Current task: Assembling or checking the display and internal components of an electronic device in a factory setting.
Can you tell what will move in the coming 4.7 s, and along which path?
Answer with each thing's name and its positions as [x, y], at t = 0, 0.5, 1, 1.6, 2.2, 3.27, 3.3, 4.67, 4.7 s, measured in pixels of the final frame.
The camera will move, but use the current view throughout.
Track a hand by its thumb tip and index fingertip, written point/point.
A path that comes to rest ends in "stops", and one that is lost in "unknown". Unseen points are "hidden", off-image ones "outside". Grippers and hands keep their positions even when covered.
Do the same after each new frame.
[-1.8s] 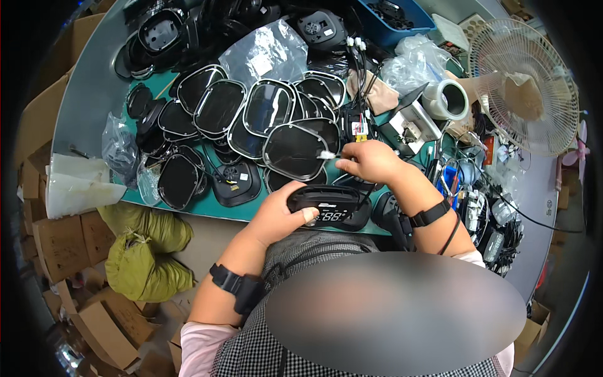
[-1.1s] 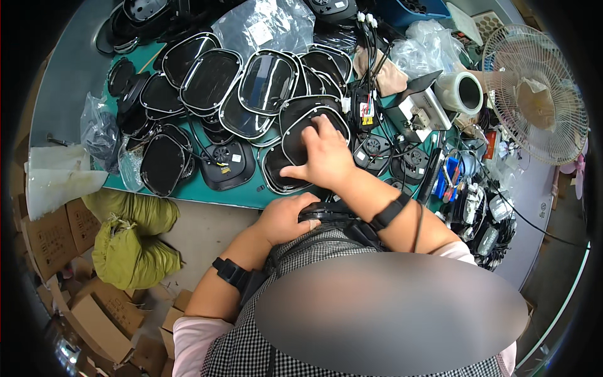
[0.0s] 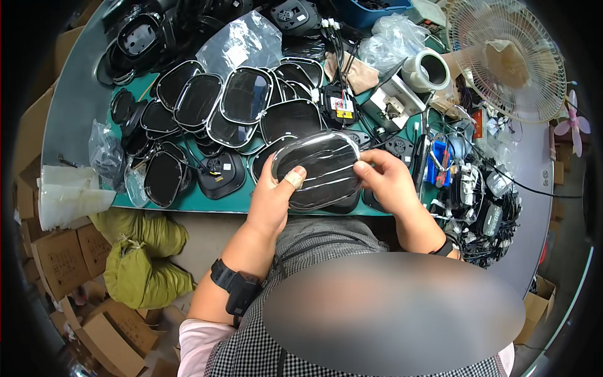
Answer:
black housing with fitted digital display: [316, 175] [340, 193] [350, 197] [383, 211] [415, 271] [422, 274] [422, 274] hidden hidden
tinted cover with silver rim: [317, 170] [346, 194] [362, 200] hidden hidden hidden hidden hidden hidden
digital display module with cables: [339, 106] [339, 106] [339, 106] [339, 106] [339, 106] [339, 106] [339, 106] [290, 166] [283, 165]
left hand: [301, 169]/[295, 148] [331, 211]/[327, 169] [340, 201]/[335, 174] [360, 202]/[384, 186] [403, 223]/[420, 218] [389, 214]/[400, 205] [387, 215]/[398, 205] [250, 63]/[279, 76] [234, 62]/[265, 75]
right hand: [356, 166]/[354, 160] [382, 171]/[357, 168] [378, 180]/[368, 175] [397, 214]/[403, 193] [408, 286]/[422, 277] [416, 268]/[428, 265] [416, 262]/[429, 259] [319, 188]/[294, 158] [316, 192]/[290, 159]

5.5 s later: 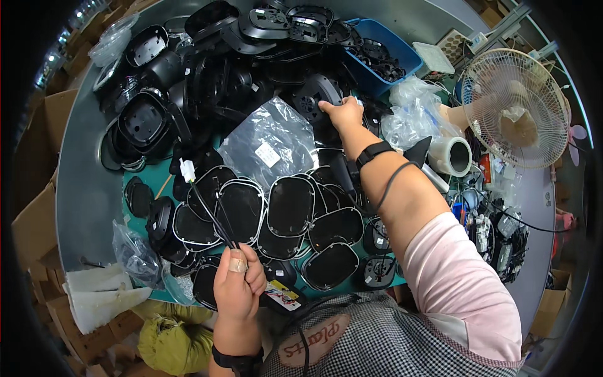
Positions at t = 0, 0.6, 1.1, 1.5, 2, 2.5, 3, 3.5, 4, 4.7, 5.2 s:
digital display module with cables: [281, 295] [329, 285] [352, 319] [368, 341] [387, 341] [376, 339] [374, 339] [366, 335] hidden hidden hidden
black plastic housing shell: [316, 97] [354, 233] [404, 268] [435, 243] [447, 251] [446, 249] [438, 258] [432, 265] [424, 267] [421, 265] [429, 270]
left hand: [235, 248]/[249, 258] [339, 246]/[335, 237] [384, 285]/[378, 275] [404, 309]/[398, 321] [424, 310]/[415, 323] [417, 303]/[407, 310] [420, 297]/[418, 294] [415, 286]/[410, 280] [430, 271]/[401, 277] [428, 270]/[399, 274] [423, 282]/[418, 269]
right hand: [320, 106]/[346, 101] [343, 302]/[340, 281] [424, 259]/[419, 248] [452, 254]/[451, 240] [459, 261]/[466, 251] [458, 258]/[465, 247] [452, 265]/[456, 255] [448, 271]/[451, 259] [440, 274]/[444, 261] [433, 278]/[442, 259] [433, 294]/[436, 257]

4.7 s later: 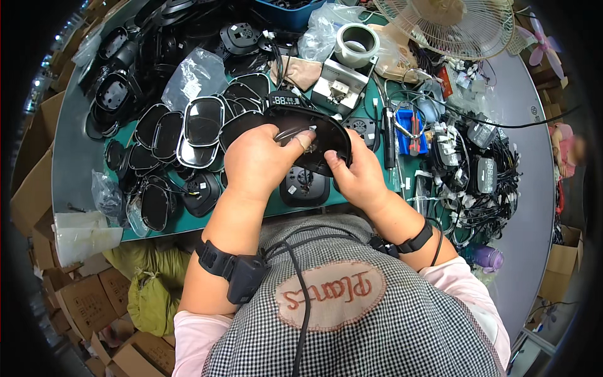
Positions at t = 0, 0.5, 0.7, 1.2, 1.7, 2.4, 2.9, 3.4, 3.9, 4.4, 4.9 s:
digital display module with cables: hidden hidden [290, 161] [262, 132] [306, 160] [298, 162] [296, 176] [279, 184] [289, 179] [276, 168] [262, 162]
black plastic housing shell: [307, 138] [315, 140] [357, 99] [366, 88] [312, 139] [303, 146] [293, 163] [275, 173] [288, 173] [272, 159] [260, 156]
tinted cover with silver rim: [240, 129] [240, 129] [240, 129] [240, 129] [240, 129] [240, 129] [240, 129] [240, 129] [238, 132] [245, 87] [244, 119]
left hand: [310, 138]/[279, 149] [307, 154]/[302, 141] [249, 150]/[245, 124] [252, 156]/[274, 151] [274, 154]/[271, 140] [270, 154]/[261, 134] [278, 169]/[275, 149] [265, 189]/[262, 164] [282, 183]/[278, 168] [266, 169]/[261, 155] [240, 132]/[251, 124]
right hand: [328, 153]/[332, 126] [324, 169]/[314, 120] [381, 125]/[362, 88] [396, 113]/[372, 86] [356, 122]/[319, 128] [312, 164]/[314, 121] [317, 165]/[300, 148] [302, 118]/[267, 127] [260, 117]/[262, 106] [273, 70]/[279, 66] [284, 155]/[274, 127]

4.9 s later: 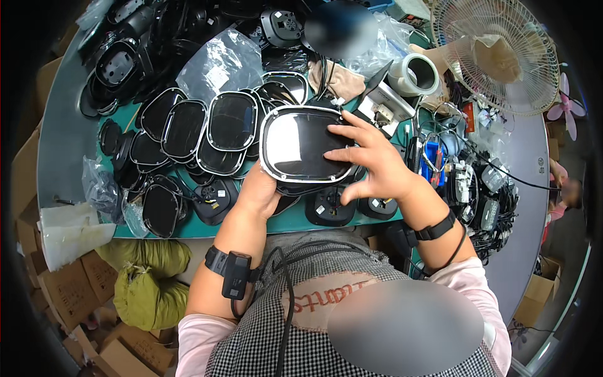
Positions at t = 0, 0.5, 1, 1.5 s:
digital display module with cables: [305, 186] [292, 179] hidden hidden
black plastic housing shell: [306, 181] [298, 169] [321, 179] [339, 189]
tinted cover with silver rim: [307, 144] [346, 166] [327, 177] [353, 195]
left hand: [287, 151]/[296, 141] [280, 151]/[287, 139] [305, 169]/[302, 153] [332, 191]/[332, 165]
right hand: [341, 191]/[334, 157] [399, 138]/[385, 139] [358, 151]/[363, 134] [374, 166]/[354, 167]

